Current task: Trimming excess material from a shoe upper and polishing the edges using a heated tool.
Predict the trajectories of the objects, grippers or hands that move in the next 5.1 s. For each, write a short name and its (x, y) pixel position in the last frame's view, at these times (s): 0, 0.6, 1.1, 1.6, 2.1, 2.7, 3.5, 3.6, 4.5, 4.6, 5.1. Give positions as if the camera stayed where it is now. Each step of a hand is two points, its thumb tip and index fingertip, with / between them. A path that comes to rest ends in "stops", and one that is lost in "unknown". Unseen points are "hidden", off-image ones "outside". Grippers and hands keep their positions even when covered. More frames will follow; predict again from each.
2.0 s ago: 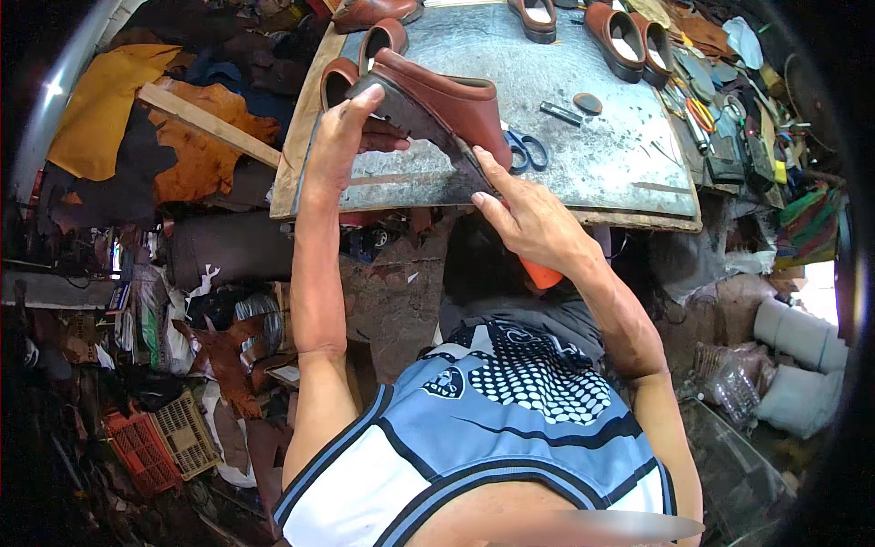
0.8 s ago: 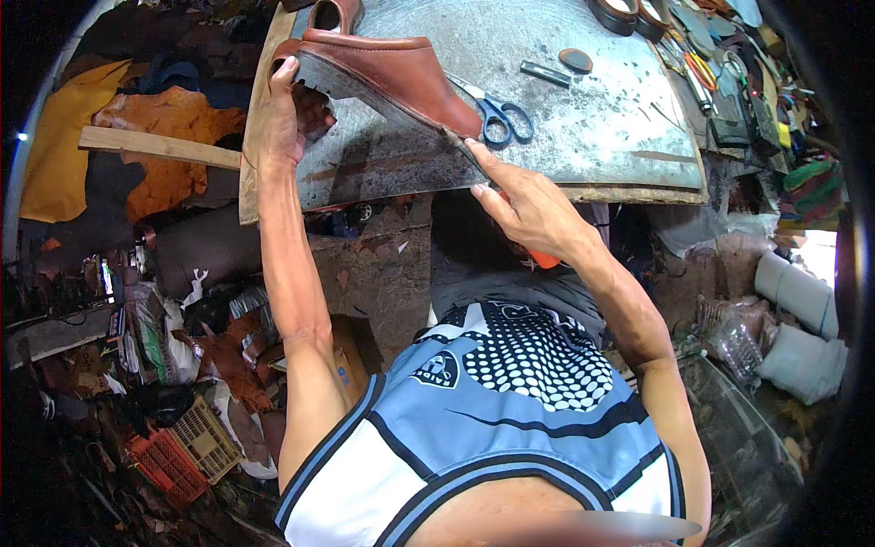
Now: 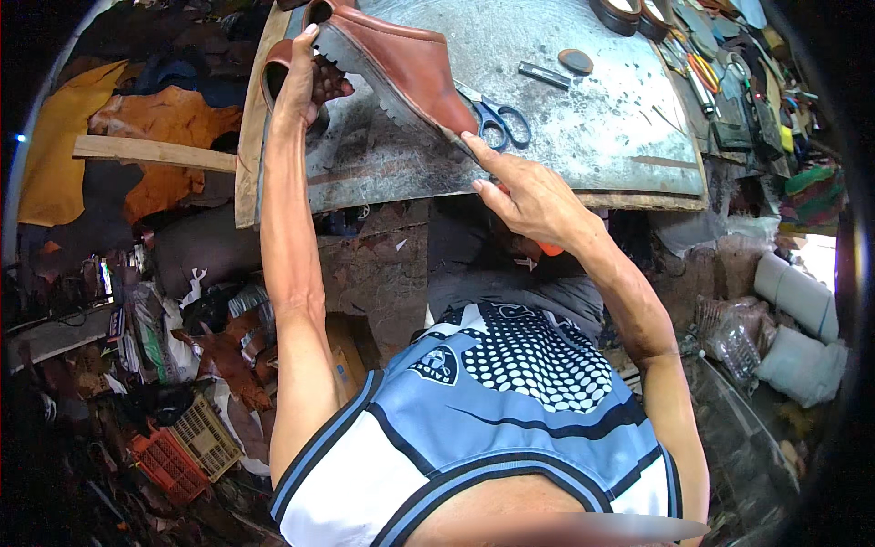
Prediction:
brown leather clog shoe: (396, 74) (372, 131) (367, 179) (378, 172) (384, 123) outside outside (389, 1) outside outside (438, 76)
orange-handled soldering iron: (545, 243) (607, 210) (594, 239) (589, 214) (602, 72) (622, 93) stops
yellow sponge: (786, 139) (786, 139) (786, 139) (786, 139) (786, 139) (786, 139) (783, 128) (774, 120) (775, 111) (775, 109) (617, 147)
small round polish container: hidden hidden hidden hidden hidden (820, 185) (820, 185) hidden (775, 77) (766, 70) (592, 135)
left hand: (313, 29)/(344, 49) (271, 150)/(290, 115) (314, 255)/(328, 224) (395, 244)/(325, 220) (396, 177)/(381, 182) outside (396, 19)/(375, 31) (397, 20)/(375, 31) (444, 10)/(419, 7) (442, 8)/(421, 5) (378, 109)/(377, 115)
right hand: (481, 188)/(472, 136) (627, 150)/(594, 102) (609, 223)/(608, 168) (603, 229)/(625, 153) (593, 81)/(599, 55) (731, 132)/(734, 112) (780, 130)/(784, 129) (772, 127)/(775, 122) unknown

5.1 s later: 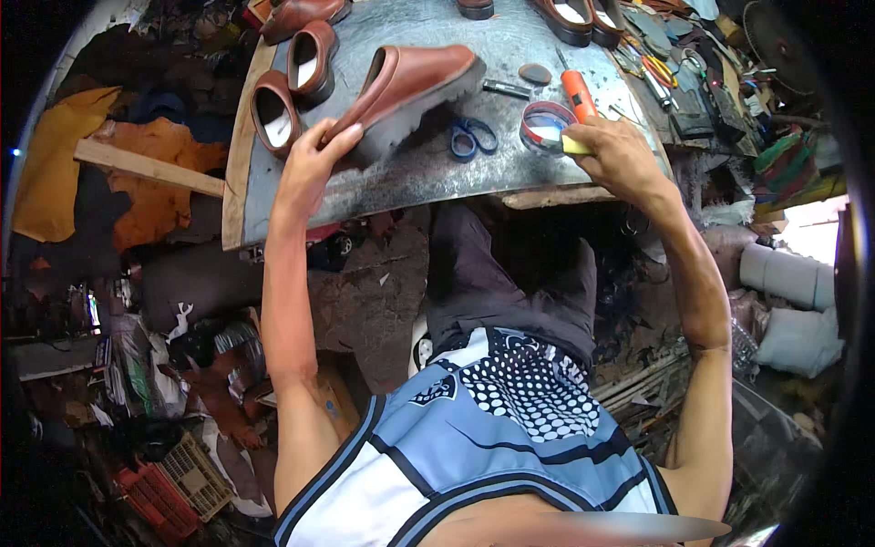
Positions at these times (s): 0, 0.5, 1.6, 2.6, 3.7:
brown leather clog shoe: (406, 96) (371, 130) (342, 105) (349, 90) (407, 128)
yellow sponge: (576, 142) (584, 118) (592, 165) (531, 106) (389, 93)
small round polish container: (547, 127) (526, 134) stops
left hand: (354, 128)/(352, 135) (306, 146)/(287, 133) (291, 81)/(250, 81) (299, 62)/(254, 55) (340, 42)/(342, 47)
right hand: (577, 153)/(567, 138) (573, 123)/(569, 103) (586, 177)/(587, 148) (543, 114)/(535, 109) (419, 118)/(393, 103)

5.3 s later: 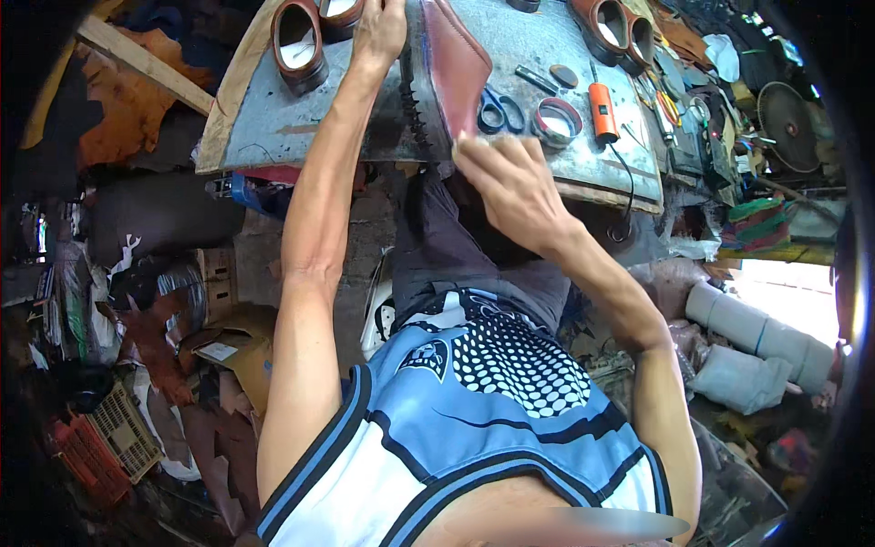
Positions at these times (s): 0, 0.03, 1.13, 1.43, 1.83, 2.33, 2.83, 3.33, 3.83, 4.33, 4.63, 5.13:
brown leather clog shoe: (446, 75) (447, 75) (427, 79) (416, 81) (432, 80) (427, 85) (430, 76) (437, 87) (444, 90) (457, 89) (436, 74) (449, 77)
yellow sponge: (461, 142) (460, 155) (574, 96) (555, 104) (508, 103) (453, 83) (468, 80) (442, 42) (439, 10) outside (500, 134) (462, 16)
left hand: outside outside outside/(378, 3) outside outside outside outside outside outside outside outside/(381, 3) outside
right hand: (472, 155)/(452, 130) (477, 168)/(458, 145) (575, 131)/(559, 102) (565, 121)/(552, 114) (529, 122)/(512, 99) (471, 121)/(454, 95) (488, 111)/(468, 86) (455, 72)/(439, 44) (466, 69)/(451, 3) (464, 18)/outside (506, 150)/(505, 111) (477, 37)/(467, 5)

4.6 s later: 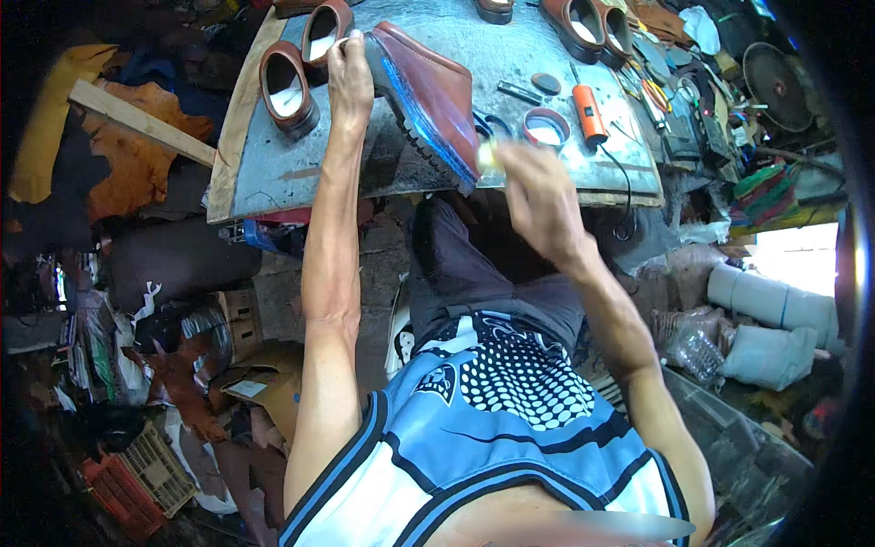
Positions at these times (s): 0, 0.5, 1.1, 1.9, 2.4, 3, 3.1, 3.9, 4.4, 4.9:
brown leather clog shoe: (424, 103) (435, 105) (425, 116) (374, 172) (370, 173) (369, 189) (374, 187) (362, 192) (367, 191) (370, 188)
yellow sponge: (488, 156) (436, 46) (412, 52) (402, 199) (354, 227) (414, 172) (436, 151) (386, 193) (463, 127) (447, 122)
left hand: (358, 33)/(362, 40) (374, 22)/(372, 26) (366, 25)/(363, 30) (317, 227)/(299, 204) (315, 245)/(321, 217) (341, 249)/(325, 219) (342, 248)/(327, 218) (305, 264)/(318, 235) (300, 262)/(313, 231) (287, 264)/(303, 233)
right hand: (497, 170)/(490, 133) (453, 64)/(438, 34) (442, 87)/(420, 59) (422, 225)/(408, 205) (380, 257)/(364, 233) (431, 190)/(414, 173) (443, 171)/(430, 158) (411, 226)/(390, 201) (477, 146)/(467, 120) (461, 132)/(449, 113)

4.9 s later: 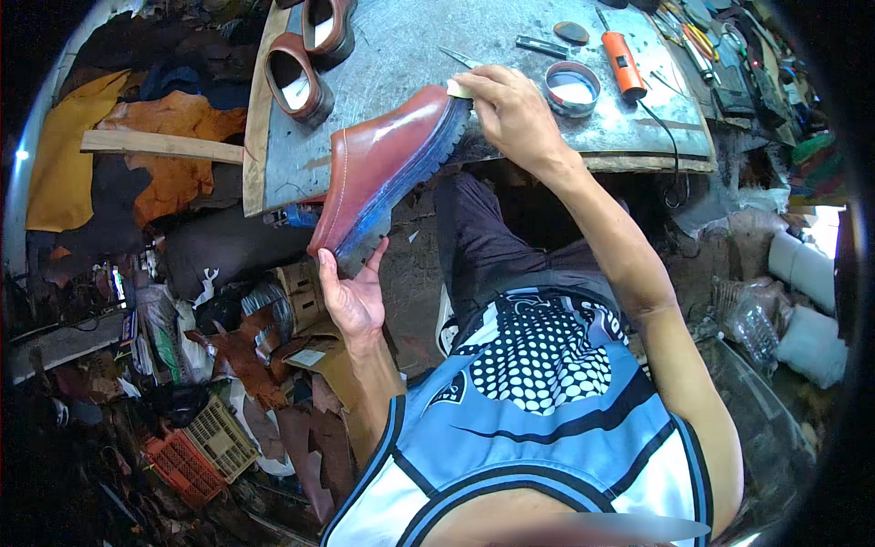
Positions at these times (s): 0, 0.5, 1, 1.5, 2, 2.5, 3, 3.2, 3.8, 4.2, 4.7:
brown leather clog shoe: (390, 167) (403, 178) (417, 200) (432, 194) (436, 201) (445, 206) (429, 191) (429, 194) (438, 193) (443, 182) (440, 202)
yellow sponge: (458, 88) (461, 93) (444, 145) (480, 100) (598, 59) (578, 78) (447, 112) (438, 119) (457, 99) (418, 231) (454, 107)
left hand: (313, 254)/(329, 220) (320, 263)/(372, 239) (367, 271)/(391, 244) (379, 275)/(393, 243) (370, 278)/(390, 249) (387, 287)/(399, 250) (422, 283)/(366, 242) (434, 287)/(369, 248) (445, 289)/(378, 252) (447, 289)/(380, 250) (452, 286)/(382, 243)
right hand: (476, 97)/(459, 78) (481, 107)/(462, 84) (473, 171)/(448, 150) (485, 138)/(460, 118) (611, 78)/(595, 57) (589, 91)/(579, 85) (474, 135)/(448, 120) (463, 134)/(436, 125) (475, 115)/(456, 103) (458, 259)/(426, 240) (473, 135)/(452, 118)

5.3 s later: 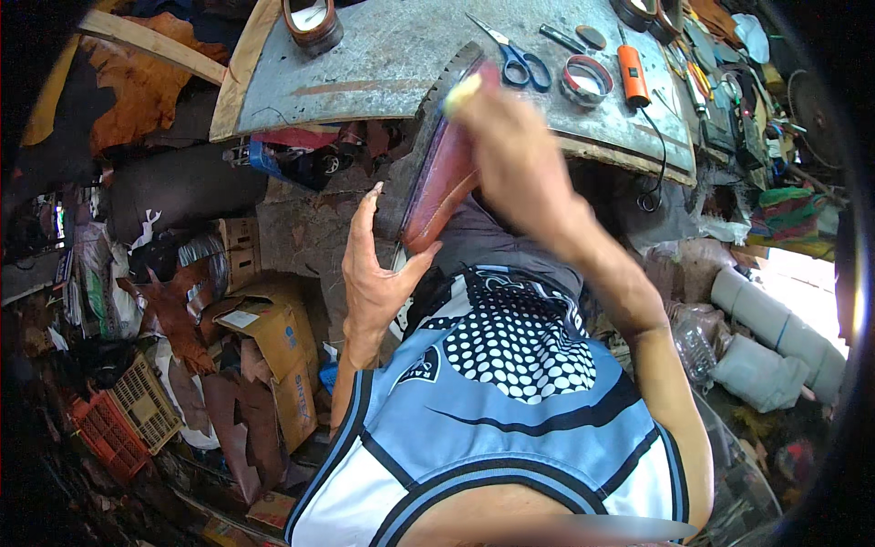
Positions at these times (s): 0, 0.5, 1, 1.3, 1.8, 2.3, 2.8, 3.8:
brown leather clog shoe: (433, 164) (437, 161) (434, 147) (437, 149) (436, 158) (449, 144) (427, 167) (424, 162)
yellow sponge: (463, 93) (464, 56) (601, 58) (586, 74) (462, 103) (411, 208) (437, 136) (454, 90)
left hand: (432, 247)/(373, 191) (430, 248)/(372, 189) (410, 251)/(351, 194) (405, 251)/(350, 195) (417, 253)/(361, 196) (428, 248)/(365, 190) (434, 248)/(368, 190) (412, 254)/(348, 210)
right hand: (476, 150)/(456, 123) (480, 104)/(455, 83) (611, 76)/(600, 54) (592, 81)/(583, 75) (491, 138)/(473, 107) (456, 219)/(426, 202) (477, 162)/(450, 138) (476, 119)/(464, 91)

